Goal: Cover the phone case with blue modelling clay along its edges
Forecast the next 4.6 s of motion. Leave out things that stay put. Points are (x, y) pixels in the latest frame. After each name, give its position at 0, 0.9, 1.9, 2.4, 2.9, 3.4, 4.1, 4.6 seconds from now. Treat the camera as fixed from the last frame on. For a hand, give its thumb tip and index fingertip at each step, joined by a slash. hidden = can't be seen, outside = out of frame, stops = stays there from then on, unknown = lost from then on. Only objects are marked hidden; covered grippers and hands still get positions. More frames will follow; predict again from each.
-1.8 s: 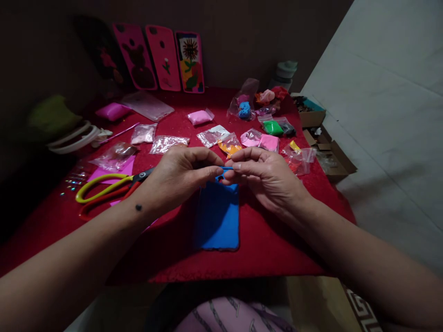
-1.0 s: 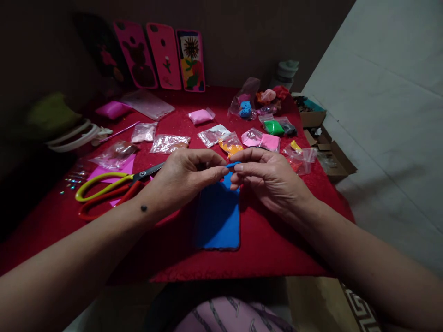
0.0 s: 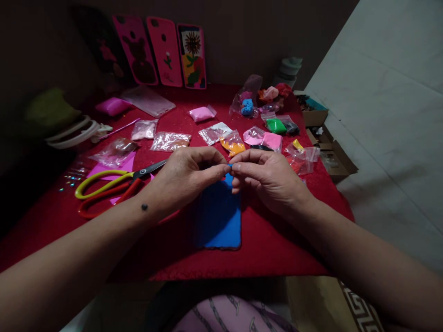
blue clay-covered phone case: (219, 208) (219, 208) (219, 208) (219, 208) (205, 203) (203, 204) (204, 208) (203, 210)
thin blue clay strip: (230, 167) (230, 161) (211, 151) (200, 151) (198, 149) (209, 147) (202, 140) (217, 156)
left hand: (230, 169)/(226, 177) (226, 164)/(225, 172) (211, 152)/(203, 165) (204, 152)/(198, 156) (202, 149)/(199, 156) (209, 147)/(209, 151) (200, 140)/(198, 145) (215, 153)/(213, 162)
right hand: (229, 165)/(232, 165) (233, 168)/(232, 154) (239, 166)/(241, 164) (234, 162)/(240, 161) (229, 156)/(230, 158) (224, 162)/(222, 155) (227, 144)/(216, 154) (225, 139)/(218, 156)

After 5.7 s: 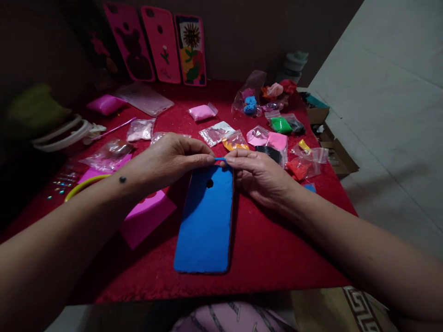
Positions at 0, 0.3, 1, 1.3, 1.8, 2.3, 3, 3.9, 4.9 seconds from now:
blue clay-covered phone case: (206, 219) (204, 220) (205, 221) (205, 220) (206, 220) (206, 220) (209, 223) (214, 231) (217, 232)
thin blue clay strip: (219, 160) (220, 160) (217, 163) (216, 164) (216, 164) (216, 166) (218, 168) (218, 172) (219, 173)
left hand: (218, 160)/(212, 170) (218, 164)/(211, 172) (214, 165)/(210, 170) (212, 163)/(208, 172) (211, 164)/(205, 173) (209, 167)/(205, 173) (210, 168)/(211, 173) (213, 172)/(217, 175) (215, 172)/(219, 177)
right hand: (223, 163)/(229, 163) (224, 162)/(229, 162) (226, 168)/(227, 163) (228, 162)/(223, 164) (225, 167)/(224, 162) (230, 163)/(226, 162) (225, 164)/(226, 164) (218, 172)/(221, 170) (219, 171)/(223, 172)

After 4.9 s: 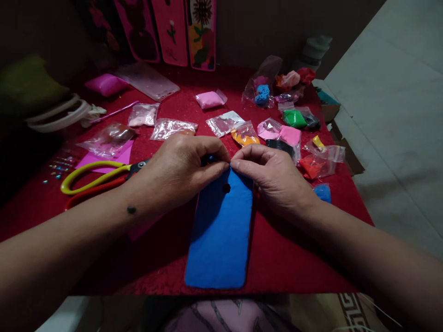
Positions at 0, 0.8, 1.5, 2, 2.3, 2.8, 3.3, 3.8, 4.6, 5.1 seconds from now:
blue clay-covered phone case: (221, 228) (224, 225) (226, 231) (226, 231) (226, 230) (226, 229) (227, 230) (230, 230) (228, 239) (227, 238)
left hand: (225, 165)/(229, 170) (223, 166)/(222, 170) (231, 169)/(229, 172) (223, 164)/(226, 169) (224, 163)/(225, 169) (227, 164)/(227, 169) (228, 167)/(228, 169) (224, 166)/(225, 173) (231, 169)/(226, 184) (229, 171)/(225, 181)
right hand: (230, 163)/(234, 165) (233, 164)/(238, 164) (227, 167)/(230, 171) (229, 165)/(228, 172) (227, 159)/(229, 168) (225, 160)/(227, 174) (221, 162)/(230, 173) (227, 163)/(234, 170) (225, 170)/(241, 180) (229, 163)/(230, 172)

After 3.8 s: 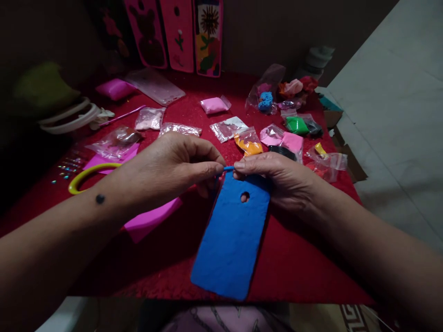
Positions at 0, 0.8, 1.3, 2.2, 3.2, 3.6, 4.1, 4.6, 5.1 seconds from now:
blue clay-covered phone case: (233, 235) (231, 244) (229, 243) (229, 246) (228, 238) stops
thin blue clay strip: (229, 169) (232, 175) (238, 177) (233, 180) (234, 176) stops
left hand: (228, 171)/(229, 179) (235, 174)/(229, 189) (233, 176)/(228, 186) (229, 178)/(224, 193) (227, 184)/(228, 191) (222, 192)/(222, 183) (223, 191)/(219, 196) (221, 194)/(207, 208) (225, 187)/(209, 201)
right hand: (231, 169)/(238, 175) (229, 175)/(244, 186) (232, 168)/(233, 178) (227, 179)/(242, 190) (229, 175)/(243, 185) (232, 173)/(245, 184) stops

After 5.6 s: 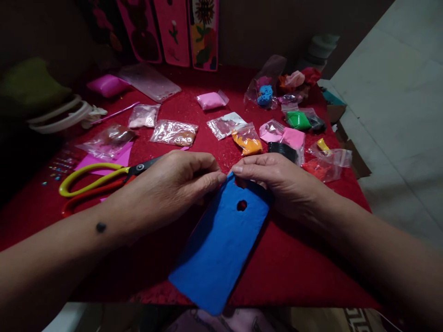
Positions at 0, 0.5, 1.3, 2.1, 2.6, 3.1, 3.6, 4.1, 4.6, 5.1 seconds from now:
blue clay-covered phone case: (222, 243) (221, 243) (221, 244) (224, 244) (224, 246) (224, 246) (224, 248) (221, 246) (211, 239) (210, 237)
thin blue clay strip: (231, 174) (235, 173) (239, 176) (248, 182) (254, 186) (255, 187) (249, 187) (244, 183) (235, 175) (237, 177)
left hand: (228, 176)/(211, 195) (232, 174)/(213, 194) (234, 180)/(232, 174) (235, 177)/(233, 177) (240, 178)/(240, 180) (242, 183)/(245, 183) (238, 174)/(243, 174) (239, 182)/(241, 178) (230, 179)/(232, 177) (237, 174)/(231, 174)
right hand: (227, 176)/(241, 182) (234, 176)/(237, 177) (231, 173)/(240, 177) (236, 175)/(244, 177) (238, 186)/(243, 180) (238, 188)/(235, 176) (234, 186)/(232, 169) (231, 181)/(232, 167) (232, 177)/(226, 165) (236, 180)/(231, 164)

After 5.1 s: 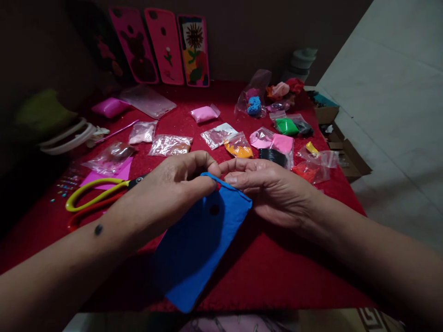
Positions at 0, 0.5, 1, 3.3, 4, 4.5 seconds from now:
blue clay-covered phone case: (200, 242) (201, 244) (197, 239) (196, 224) stops
thin blue clay strip: (225, 184) (226, 186) (220, 181) (211, 167) (209, 164) (207, 165)
left hand: (224, 182)/(220, 182) (223, 191)/(222, 182) (213, 186)/(214, 177) (206, 167)/(202, 166) (204, 165)/(205, 163) (202, 165)/(202, 162)
right hand: (223, 187)/(218, 173) (222, 188)/(223, 174) (223, 184)/(220, 167) (229, 174)/(224, 159) (232, 177)/(225, 156) (226, 177)/(221, 158)

